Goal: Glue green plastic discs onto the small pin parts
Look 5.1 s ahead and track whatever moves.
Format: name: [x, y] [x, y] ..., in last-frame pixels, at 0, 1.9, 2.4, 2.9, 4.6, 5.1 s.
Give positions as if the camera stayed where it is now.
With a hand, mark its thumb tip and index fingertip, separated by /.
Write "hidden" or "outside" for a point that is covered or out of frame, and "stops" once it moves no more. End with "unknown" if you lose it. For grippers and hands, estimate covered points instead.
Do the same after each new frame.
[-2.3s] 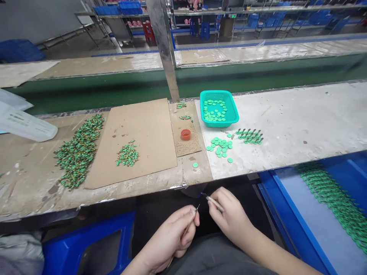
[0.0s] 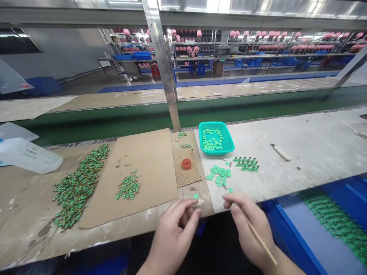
wooden glue stick with needle tip: [255, 233] [196, 151] [195, 151] [206, 194] [197, 146] [196, 147]
right hand: [232, 204]/[221, 196] [184, 154]/[189, 163] [184, 155]/[188, 162] [197, 192]/[193, 194] [185, 153]/[188, 161] [184, 155]/[188, 163]

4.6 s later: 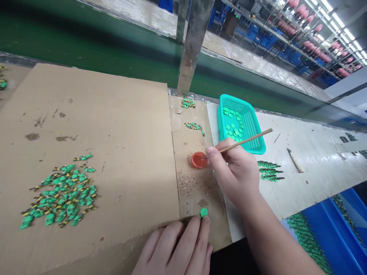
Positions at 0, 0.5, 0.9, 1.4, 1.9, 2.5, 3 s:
wooden glue stick with needle tip: [241, 142] [232, 142] [269, 157] [271, 227] [280, 228] [272, 242] [280, 252]
right hand: [209, 146]/[211, 163] [203, 148]/[208, 164] [216, 159]/[216, 171] [224, 205]/[221, 213] [227, 206]/[224, 213] [222, 219]/[218, 226] [233, 223]/[228, 222]

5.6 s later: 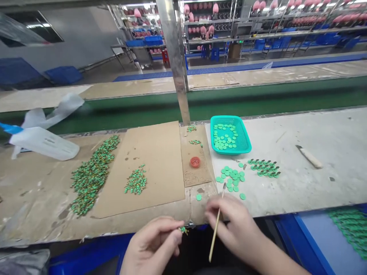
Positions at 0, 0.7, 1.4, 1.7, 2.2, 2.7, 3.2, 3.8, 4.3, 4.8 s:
wooden glue stick with needle tip: [217, 224] [226, 186] [226, 182] [225, 183] [214, 181] [210, 182] [206, 182] [197, 183] [213, 190] [205, 190]
right hand: [206, 217]/[204, 220] [223, 194]/[210, 184] [222, 186]/[221, 189] [221, 188]/[220, 192] [211, 187]/[210, 192] [205, 186]/[204, 192] [204, 187]/[202, 191] [199, 186]/[198, 191] [209, 192]/[206, 201] [205, 192]/[205, 201]

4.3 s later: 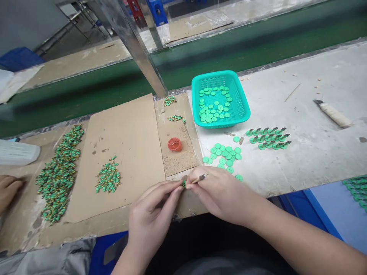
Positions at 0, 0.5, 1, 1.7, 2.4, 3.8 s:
wooden glue stick with needle tip: [197, 180] [185, 183] [226, 179] [217, 193] [185, 183] [249, 209]
green plastic disc: [184, 184] [183, 187] [181, 190] [156, 244] [177, 199] [201, 188]
small green and brown pin part: hidden hidden [177, 188] [153, 227] [175, 195] hidden
left hand: [178, 189]/[182, 187] [177, 189]/[182, 189] [175, 191]/[177, 191] [148, 224]/[163, 216] [170, 199]/[178, 196] [198, 193]/[195, 185]
right hand: [190, 186]/[189, 194] [185, 186]/[185, 196] [208, 184]/[202, 190] [206, 197]/[202, 203] [177, 193]/[177, 198] [232, 216]/[223, 216]

